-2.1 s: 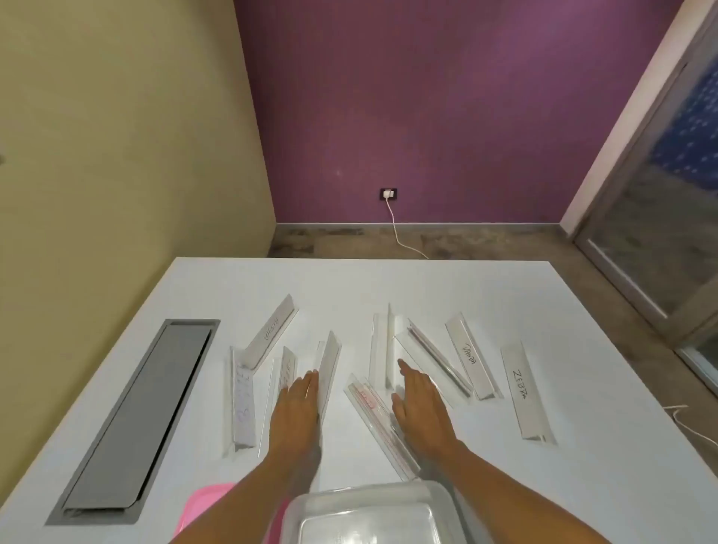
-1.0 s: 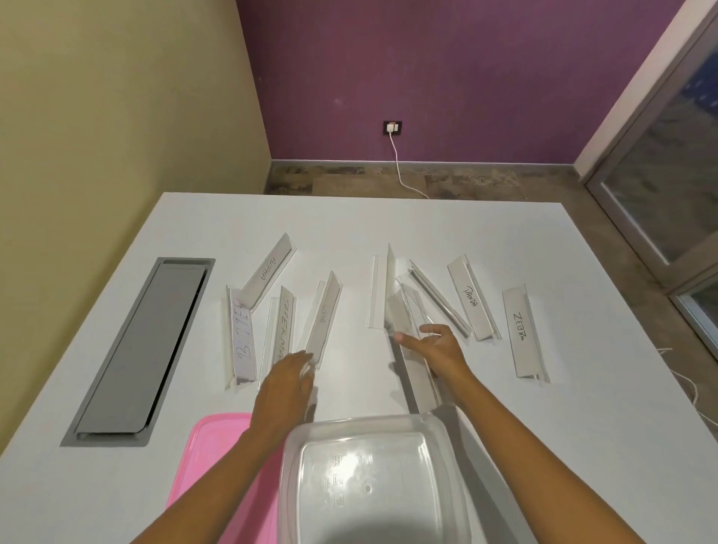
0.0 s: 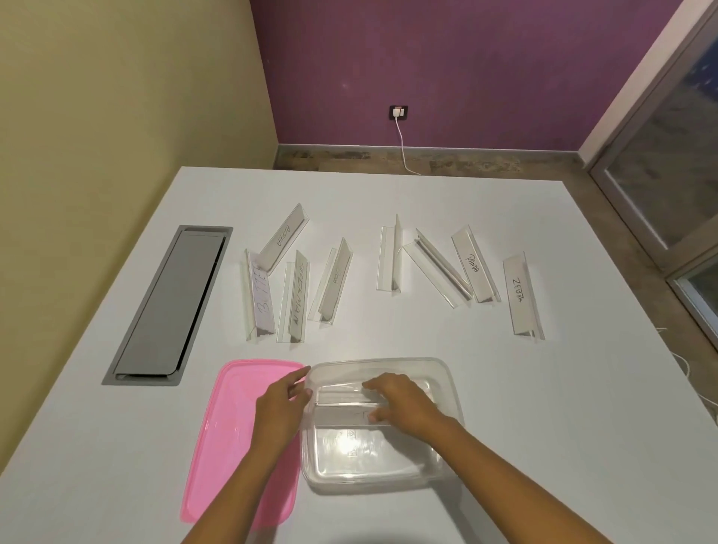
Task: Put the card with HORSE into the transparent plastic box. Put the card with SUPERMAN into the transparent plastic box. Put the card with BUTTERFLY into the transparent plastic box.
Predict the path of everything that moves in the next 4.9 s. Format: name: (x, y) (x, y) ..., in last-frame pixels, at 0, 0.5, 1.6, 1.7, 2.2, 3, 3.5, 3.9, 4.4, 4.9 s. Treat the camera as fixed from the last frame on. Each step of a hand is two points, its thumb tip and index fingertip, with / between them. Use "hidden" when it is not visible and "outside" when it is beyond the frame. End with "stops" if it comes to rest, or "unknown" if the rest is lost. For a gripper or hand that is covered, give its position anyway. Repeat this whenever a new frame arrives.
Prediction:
SUPERMAN card in clear holder: (296, 296) (296, 296) (297, 295) (300, 296) (330, 281) (373, 393) (372, 407) stops
left hand: (309, 387)/(307, 365) (310, 386)/(305, 365) (297, 337)/(294, 344) (292, 341)/(293, 346) (328, 349)/(333, 347) (310, 383)/(307, 367) (308, 384)/(308, 367) (285, 360)/(276, 350) (263, 317)/(262, 334) (280, 330)/(250, 335)
right hand: (372, 416)/(366, 382) (381, 401)/(368, 383) (431, 377)/(418, 354) (433, 376)/(418, 354) (385, 339)/(390, 322) (403, 418)/(384, 379) (403, 406)/(382, 384) (400, 381)/(390, 363) (415, 377)/(393, 356) (414, 375)/(391, 356)

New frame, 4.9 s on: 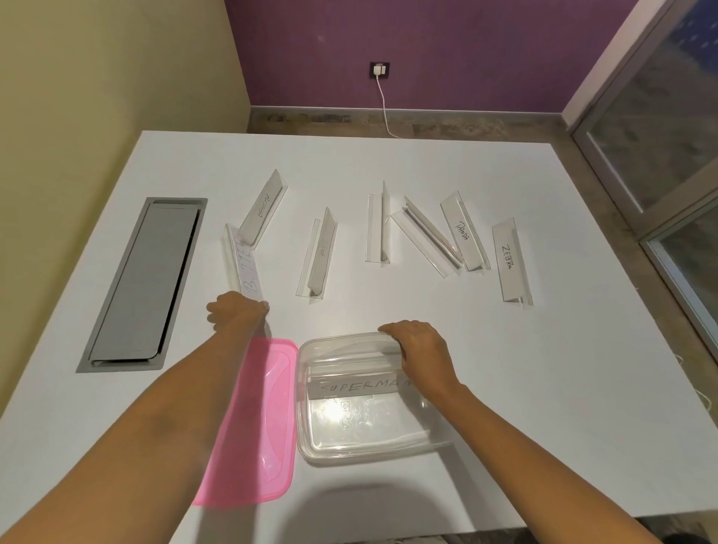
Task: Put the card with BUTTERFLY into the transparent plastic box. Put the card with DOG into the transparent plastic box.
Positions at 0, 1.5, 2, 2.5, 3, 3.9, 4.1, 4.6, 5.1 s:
BUTTERFLY card in clear holder: (243, 268) (247, 274) (356, 338) (364, 382) (366, 383) (367, 382) (367, 382) (367, 382) hidden
DOG card in clear holder: (319, 254) (319, 254) (319, 254) (319, 254) (319, 254) (324, 255) (334, 248) (380, 269) (367, 381)
left hand: (267, 307)/(235, 313) (249, 322)/(222, 344) (313, 371)/(318, 327) (296, 356)/(303, 339) (297, 351)/(302, 335) (298, 282)/(307, 283) (313, 283)/(318, 279) (353, 332)/(355, 321) (293, 341)/(295, 324)
right hand: (408, 347)/(384, 329) (375, 333)/(379, 309) (379, 346)/(365, 301) (380, 391)/(375, 353) (384, 363)/(381, 350) (397, 335)/(390, 328) (386, 318)/(384, 303) (375, 301)/(382, 279) (411, 379)/(384, 346)

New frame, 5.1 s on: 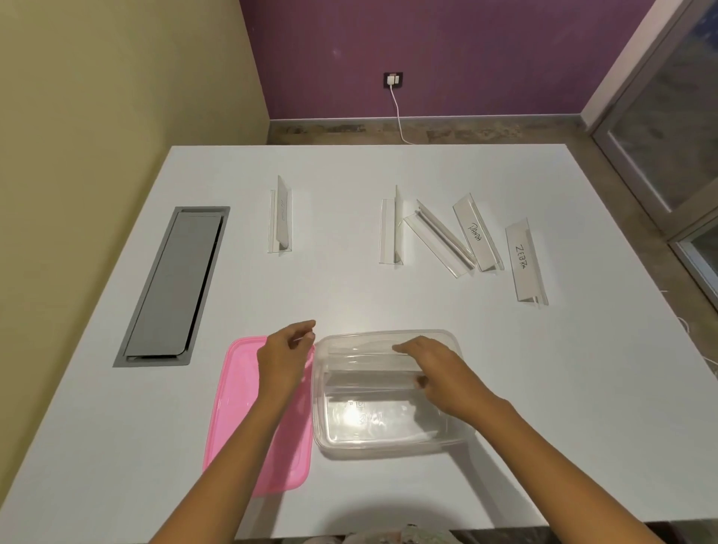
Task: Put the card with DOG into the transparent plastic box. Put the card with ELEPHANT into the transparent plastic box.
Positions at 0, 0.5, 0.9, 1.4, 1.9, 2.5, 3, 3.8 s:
ELEPHANT card in clear holder: (393, 228) (393, 228) (393, 228) (391, 220) (395, 224) (388, 236) (398, 314) (388, 417)
left hand: (309, 336)/(311, 321) (316, 345)/(321, 337) (318, 336)/(323, 332) (331, 334)/(333, 332) (330, 335)/(334, 331) (368, 296)/(342, 257) (364, 342)/(362, 297) (323, 358)/(321, 341)
right hand: (423, 374)/(396, 342) (413, 374)/(384, 347) (399, 325)/(393, 320) (400, 248)/(390, 237) (404, 246)/(403, 244) (419, 241)/(419, 245) (439, 303)/(435, 317) (405, 436)/(395, 397)

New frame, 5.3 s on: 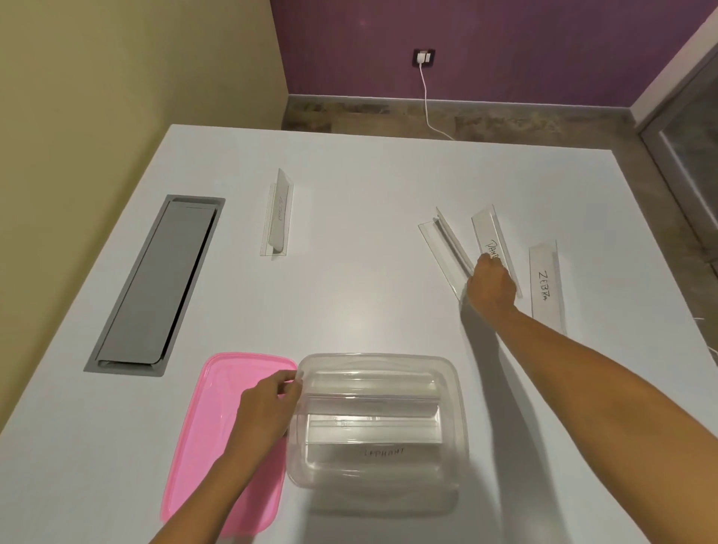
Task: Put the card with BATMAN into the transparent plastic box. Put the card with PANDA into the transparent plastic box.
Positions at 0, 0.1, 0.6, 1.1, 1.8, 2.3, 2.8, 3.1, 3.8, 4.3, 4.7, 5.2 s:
BATMAN card in clear holder: (451, 252) (452, 254) (427, 280) (358, 364) (366, 435) (369, 447) stops
PANDA card in clear holder: (494, 243) (494, 243) (494, 243) (494, 243) (494, 243) (494, 243) (494, 243) (494, 243) (493, 250) (488, 264) (477, 282) (375, 427)
left hand: (299, 374)/(301, 371) (299, 375)/(303, 369) (323, 335)/(324, 317) (307, 352)/(304, 362) (275, 411)/(281, 383) (290, 413)/(288, 384) (320, 395)/(310, 356) (366, 364)/(368, 339) (368, 356)/(368, 362) (372, 354)/(373, 356) (335, 362)/(343, 347) (295, 417)/(312, 425)
right hand: (483, 283)/(485, 271) (484, 282)/(483, 275) (490, 300)/(485, 307) (422, 389)/(423, 384) (388, 463)/(381, 413) (402, 458)/(383, 425) (438, 389)/(422, 385) (512, 324)/(495, 307) (496, 287)/(521, 281) (492, 304)/(527, 295) (476, 333)/(493, 320) (416, 471)/(424, 413)

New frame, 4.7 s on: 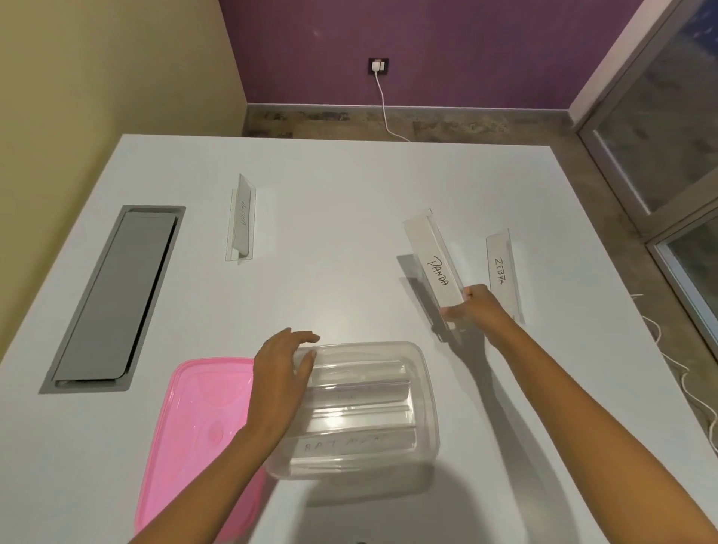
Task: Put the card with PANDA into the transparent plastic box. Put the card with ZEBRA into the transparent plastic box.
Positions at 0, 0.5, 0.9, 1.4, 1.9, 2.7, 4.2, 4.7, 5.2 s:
PANDA card in clear holder: (436, 269) (349, 415) (342, 437) (345, 440) (347, 443) (347, 443) (347, 443) hidden hidden
ZEBRA card in clear holder: (503, 275) (503, 275) (503, 275) (503, 275) (503, 275) (500, 274) (342, 428) (345, 437) (344, 442)
left hand: (306, 354)/(312, 338) (269, 409)/(286, 416) (261, 426)/(274, 407) (261, 416)/(255, 390) (330, 354)/(335, 327) (329, 345)/(344, 337) (264, 389)/(265, 364) stops
right hand: (438, 316)/(453, 303) (389, 447)/(394, 393) (395, 438)/(380, 399) (384, 435)/(373, 407) (475, 319)/(475, 312) (489, 305)/(525, 298) (389, 436)/(367, 394) (386, 437)/(362, 404) (374, 442)/(346, 416)

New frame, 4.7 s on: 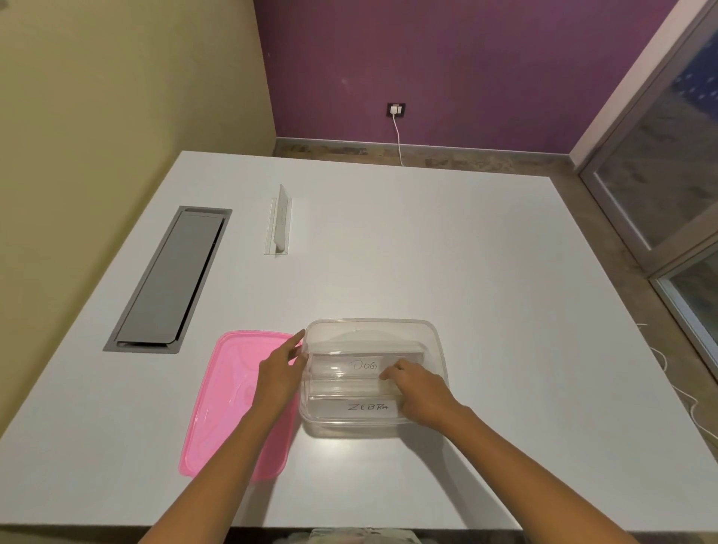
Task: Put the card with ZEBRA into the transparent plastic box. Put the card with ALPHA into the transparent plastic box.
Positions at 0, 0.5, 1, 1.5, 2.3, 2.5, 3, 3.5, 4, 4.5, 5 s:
ALPHA card in clear holder: (279, 221) (279, 221) (279, 221) (279, 218) (306, 215) (336, 235) (371, 282) (368, 392) (368, 405) stops
left hand: (306, 349)/(302, 328) (304, 346)/(302, 328) (292, 312)/(285, 302) (277, 234)/(257, 230) (301, 255)/(306, 246) (327, 277)/(333, 266) (344, 322)/(349, 313) (302, 348)/(304, 339) (306, 355)/(301, 337) (303, 355)/(300, 338) (291, 360)/(296, 348)
right hand: (404, 399)/(383, 372) (394, 402)/(370, 379) (379, 330)/(379, 313) (381, 314)/(373, 314) (377, 306)/(380, 297) (381, 286)/(383, 275) (375, 326)/(375, 302) (419, 403)/(397, 363) (412, 408)/(390, 374) (418, 393)/(387, 367) (395, 390)/(391, 366)

